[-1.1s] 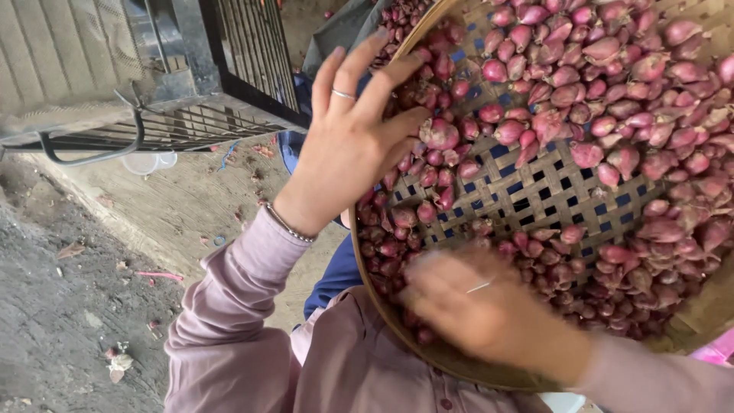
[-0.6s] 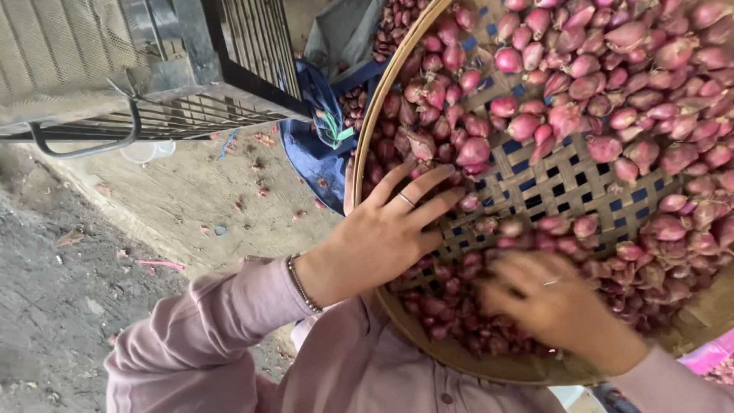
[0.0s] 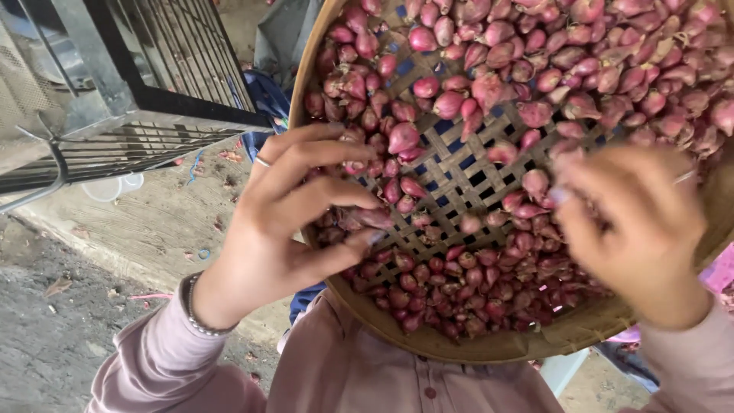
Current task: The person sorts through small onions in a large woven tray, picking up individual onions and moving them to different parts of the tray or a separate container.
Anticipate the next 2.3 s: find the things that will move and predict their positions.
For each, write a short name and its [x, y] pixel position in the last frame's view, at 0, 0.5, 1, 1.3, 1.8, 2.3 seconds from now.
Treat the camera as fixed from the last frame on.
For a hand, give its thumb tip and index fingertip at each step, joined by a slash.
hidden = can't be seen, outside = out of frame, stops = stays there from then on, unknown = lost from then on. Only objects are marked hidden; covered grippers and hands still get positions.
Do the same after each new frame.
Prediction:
handful of small red onions: [434, 287] [449, 284] [640, 308] outside hidden hidden
left hand: [380, 232]/[369, 205] [427, 250]/[433, 233] [519, 311]/[540, 298] [495, 221]/[515, 181] [396, 102]/[381, 54] [374, 102]/[367, 68]
right hand: [553, 181]/[561, 173] [460, 282]/[466, 271] [551, 271]/[488, 245] outside [603, 221]/[617, 203] [586, 175]/[598, 164]

